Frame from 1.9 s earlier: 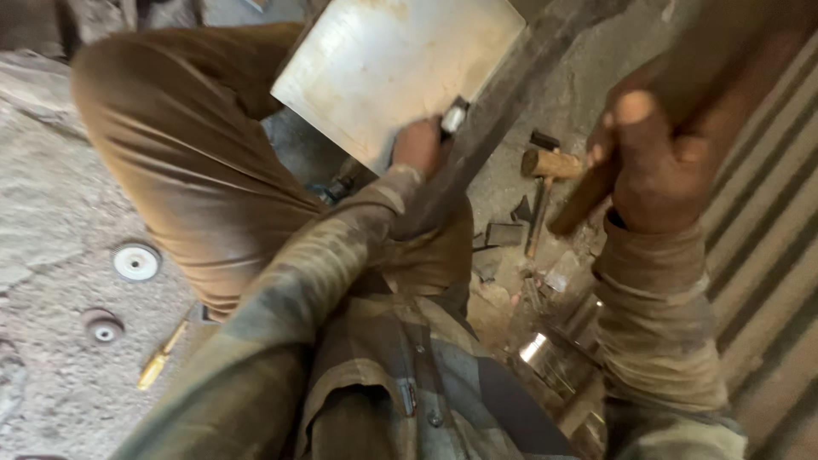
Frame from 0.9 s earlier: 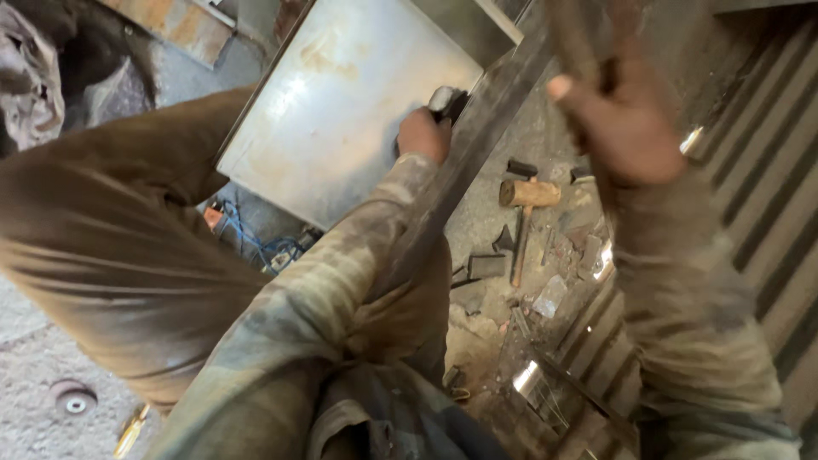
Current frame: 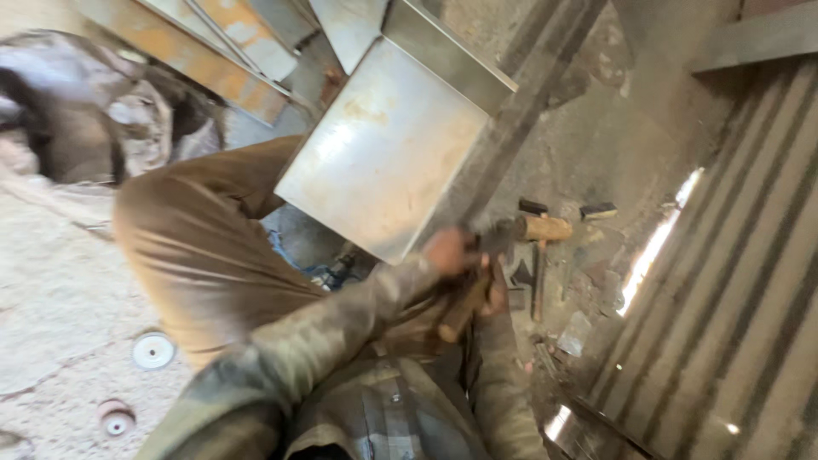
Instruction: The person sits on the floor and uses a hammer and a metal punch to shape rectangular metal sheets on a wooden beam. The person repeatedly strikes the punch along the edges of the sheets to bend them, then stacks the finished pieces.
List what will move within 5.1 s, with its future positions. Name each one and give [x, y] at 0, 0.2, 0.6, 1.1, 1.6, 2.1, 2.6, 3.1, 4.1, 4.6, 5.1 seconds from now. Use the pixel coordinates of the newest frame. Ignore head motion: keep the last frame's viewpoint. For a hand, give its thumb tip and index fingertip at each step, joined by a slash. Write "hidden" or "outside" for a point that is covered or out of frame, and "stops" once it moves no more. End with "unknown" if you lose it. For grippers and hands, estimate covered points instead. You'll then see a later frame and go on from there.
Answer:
flanged metal sheet tray: [387, 147] [387, 147] [381, 126] [365, 163] [359, 153] [351, 147] stops
steel hammer with wooden handle: [476, 284] [477, 319] [482, 337] [487, 342] [501, 289] [504, 289] [489, 277] [451, 225] [555, 130] [479, 214] [443, 244]
wide-bladed metal punch: [470, 245] [472, 288] [479, 308] [485, 313] [490, 275] [431, 224] [415, 226] [416, 226] [454, 169] [426, 214] [415, 228]
small flat metal bar: hidden hidden hidden hidden hidden [495, 269] hidden hidden [498, 208] stops
left hand: [483, 259]/[471, 246] [355, 237]/[350, 236] [321, 167]/[307, 147] [274, 108]/[268, 85] [320, 123]/[298, 78] [437, 239]/[435, 205] [414, 243]/[421, 218] [416, 241]/[423, 215] [452, 182]/[457, 159] [423, 230]/[428, 210] [415, 240]/[424, 215]
right hand: [495, 259]/[477, 256] [489, 294]/[470, 295] [497, 313]/[483, 308] [502, 317]/[485, 308] [517, 273]/[504, 259] [502, 277]/[491, 268] [483, 312]/[503, 269] [459, 263]/[465, 208] [526, 171]/[575, 119] [459, 238]/[468, 185] [446, 269]/[445, 224]

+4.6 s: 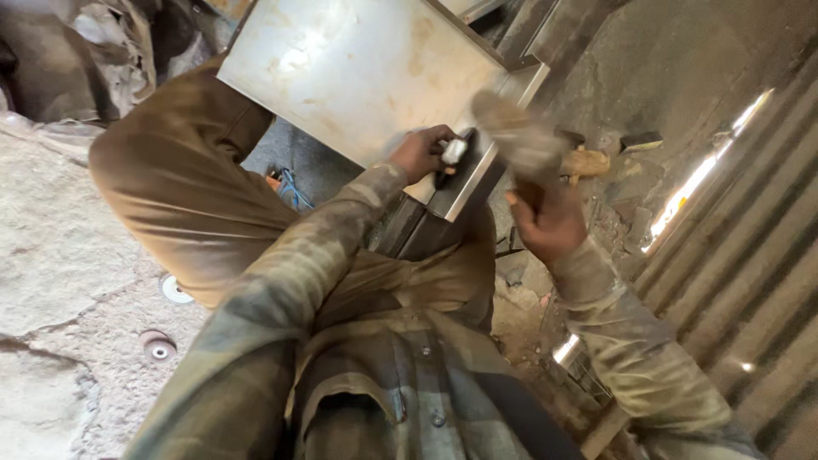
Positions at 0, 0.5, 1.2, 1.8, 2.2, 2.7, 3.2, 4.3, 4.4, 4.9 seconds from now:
flanged metal sheet tray: [368, 83] [368, 83] [378, 70] outside outside [60, 219] stops
flanged metal sheet tray: [470, 8] [470, 8] [470, 8] [470, 8] outside outside [424, 25] [403, 75] [408, 67] [408, 67]
steel hammer with wooden handle: [527, 166] [478, 196] hidden hidden hidden hidden [544, 236] [544, 236] [544, 236] [539, 223]
wide-bladed metal punch: [452, 153] [440, 169] [363, 155] outside [63, 275] [162, 152] [282, 4] [341, 76] [428, 78] [431, 127]
small flat metal bar: [533, 146] [533, 146] [533, 146] [533, 146] [533, 146] [533, 146] [533, 146] [540, 164] [531, 170] [487, 168]
left hand: [449, 171]/[455, 148] [440, 182]/[450, 154] [367, 130]/[364, 126] [227, 7]/[218, 12] outside outside [309, 30]/outside [370, 47]/outside [431, 106]/[444, 76] [439, 138]/[424, 133]
right hand: [501, 195]/[519, 132] [480, 225]/[482, 173] [506, 270]/[507, 258] [502, 158]/[520, 135] [435, 42]/[440, 50] outside [331, 186]/[310, 170] [530, 173]/[549, 157] [531, 199]/[556, 173] [511, 215]/[508, 200]

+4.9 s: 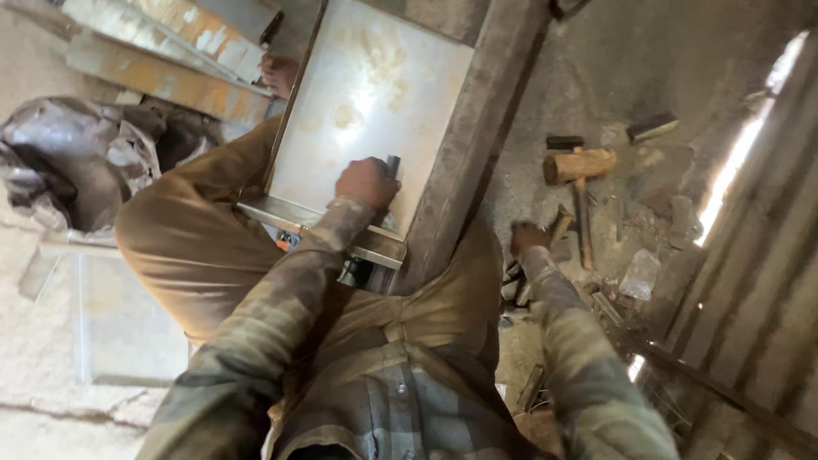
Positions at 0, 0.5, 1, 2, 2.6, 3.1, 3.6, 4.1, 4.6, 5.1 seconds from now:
flanged metal sheet tray: [364, 121] [364, 121] [364, 121] [364, 121] [364, 121] [364, 121] [364, 121] [366, 135] [335, 141] [323, 162]
steel hammer with wooden handle: [550, 239] [550, 354] [479, 250] [514, 103] outside outside [527, 207] [520, 302] stops
wide-bladed metal punch: [389, 172] [390, 169] [417, 187] [432, 151] [460, 88] [471, 57] [467, 93] [503, 280] stops
small flat metal bar: [461, 196] [414, 204] hidden hidden hidden hidden hidden hidden hidden hidden
left hand: [397, 181]/[385, 179] [385, 174]/[371, 151] [419, 207]/[410, 203] [433, 163]/[429, 158] [468, 106]/[456, 109] [481, 74]/[465, 82] [485, 125]/[477, 129] [372, 233]/[343, 238] [181, 107]/[161, 75] [210, 140]/[181, 103]
right hand: [516, 236]/[511, 221] [536, 346]/[545, 333] [464, 280]/[487, 235] [469, 131]/[483, 118] [496, 31]/outside outside [522, 173]/[519, 167] [522, 279]/[510, 272] [524, 273]/[506, 266] [523, 275]/[507, 265]

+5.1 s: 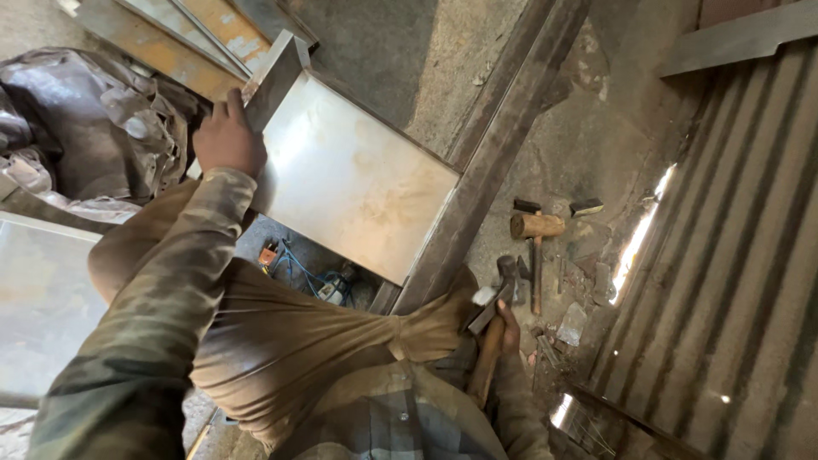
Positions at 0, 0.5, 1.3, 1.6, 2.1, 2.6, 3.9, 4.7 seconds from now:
flanged metal sheet tray: [348, 172] [344, 160] [335, 160] [335, 160] [335, 160] [335, 160] [396, 150] [403, 147]
steel hammer with wooden handle: [496, 326] [445, 238] [506, 243] [588, 198] [529, 171] [503, 190] [487, 332] [498, 294]
wide-bladed metal punch: [484, 304] [424, 223] [419, 232] [422, 227] [432, 223] [449, 182] [486, 297] [475, 285]
left hand: [248, 128]/[233, 86] [281, 154]/[272, 115] [422, 248]/[416, 239] [423, 245]/[413, 240] [432, 235]/[426, 228] [448, 199]/[440, 197] [305, 118]/[308, 107] [345, 144]/[332, 90]
right hand: [502, 301]/[487, 292] [446, 213]/[433, 203] [489, 253]/[497, 232] [539, 251]/[562, 208] [523, 214]/[559, 157] [501, 215]/[510, 181] [499, 306]/[483, 305] [504, 280]/[496, 269]

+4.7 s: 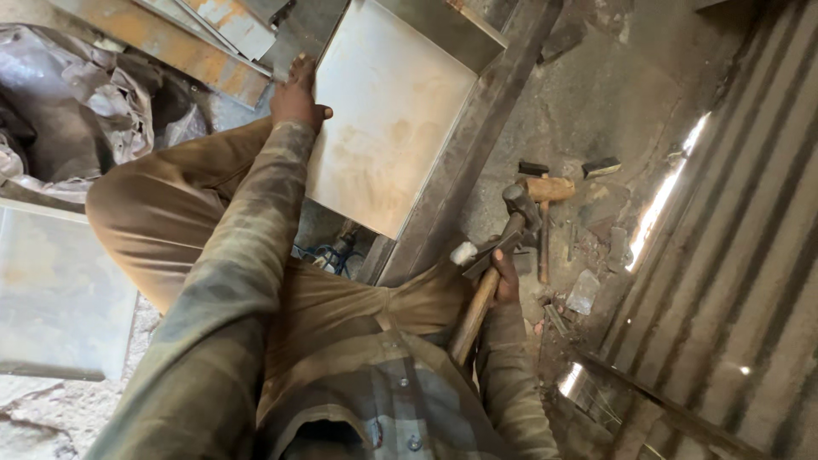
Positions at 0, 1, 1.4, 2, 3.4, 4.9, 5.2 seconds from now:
flanged metal sheet tray: [390, 112] [374, 115] [374, 115] [374, 115] [374, 115] [347, 133] [335, 158]
steel hammer with wooden handle: [495, 266] [484, 230] [466, 199] [583, 71] [535, 117] [515, 277] [515, 277]
wide-bladed metal punch: [470, 257] [412, 210] [414, 199] [441, 144] [461, 91] [217, 175] [227, 165]
left hand: [330, 114]/[310, 54] [414, 222]/[408, 212] [418, 217]/[407, 215] [440, 162]/[434, 156] [465, 109]/[449, 112] [219, 148]/[219, 134] [219, 130]/[214, 124]
right hand: [501, 252]/[493, 240] [475, 232]/[486, 212] [461, 214]/[479, 174] [511, 126]/[562, 53] [537, 153]/[545, 120] [467, 187]/[474, 171] [424, 232]/[427, 227]

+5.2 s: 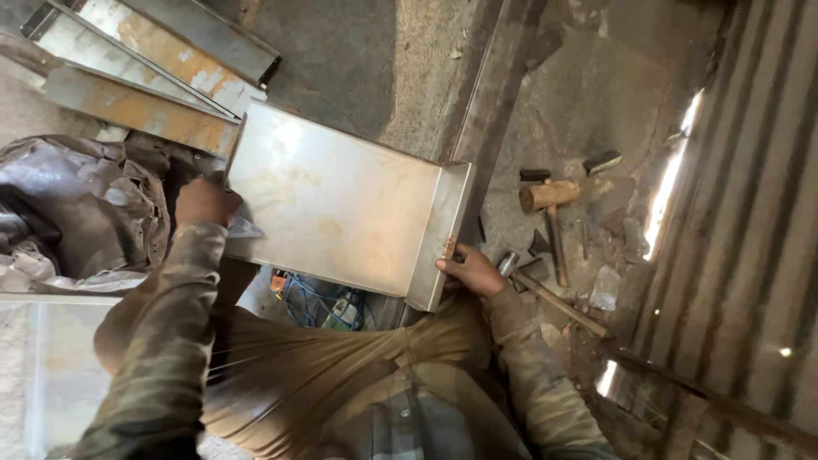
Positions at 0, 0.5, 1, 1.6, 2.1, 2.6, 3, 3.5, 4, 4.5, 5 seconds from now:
steel hammer with wooden handle: [543, 294] [562, 300] [533, 283] [585, 172] [533, 213] [500, 265] [569, 172] [570, 147] [462, 250] [533, 299] [527, 306]
wide-bladed metal punch: [240, 226] [255, 209] [425, 195] [440, 182] [426, 221] [427, 248] [437, 208] [445, 183] [422, 247] [392, 206] hidden
left hand: [228, 195]/[223, 189] [237, 174]/[215, 161] [429, 212]/[422, 187] [444, 196]/[437, 168] [432, 246]/[427, 214] [428, 270]/[424, 238] [442, 229]/[437, 198] [449, 201]/[445, 170] [423, 267]/[420, 235] [410, 203]/[411, 196] [492, 259]/[470, 221]
right hand: [439, 261]/[441, 254] [526, 284]/[531, 260] [519, 290]/[527, 276] [523, 196]/[527, 171] [483, 253]/[483, 204] [476, 299]/[498, 240] [498, 247]/[511, 178] [511, 199]/[529, 115] [464, 280]/[467, 224] [531, 324]/[548, 295] [529, 286]/[514, 291]

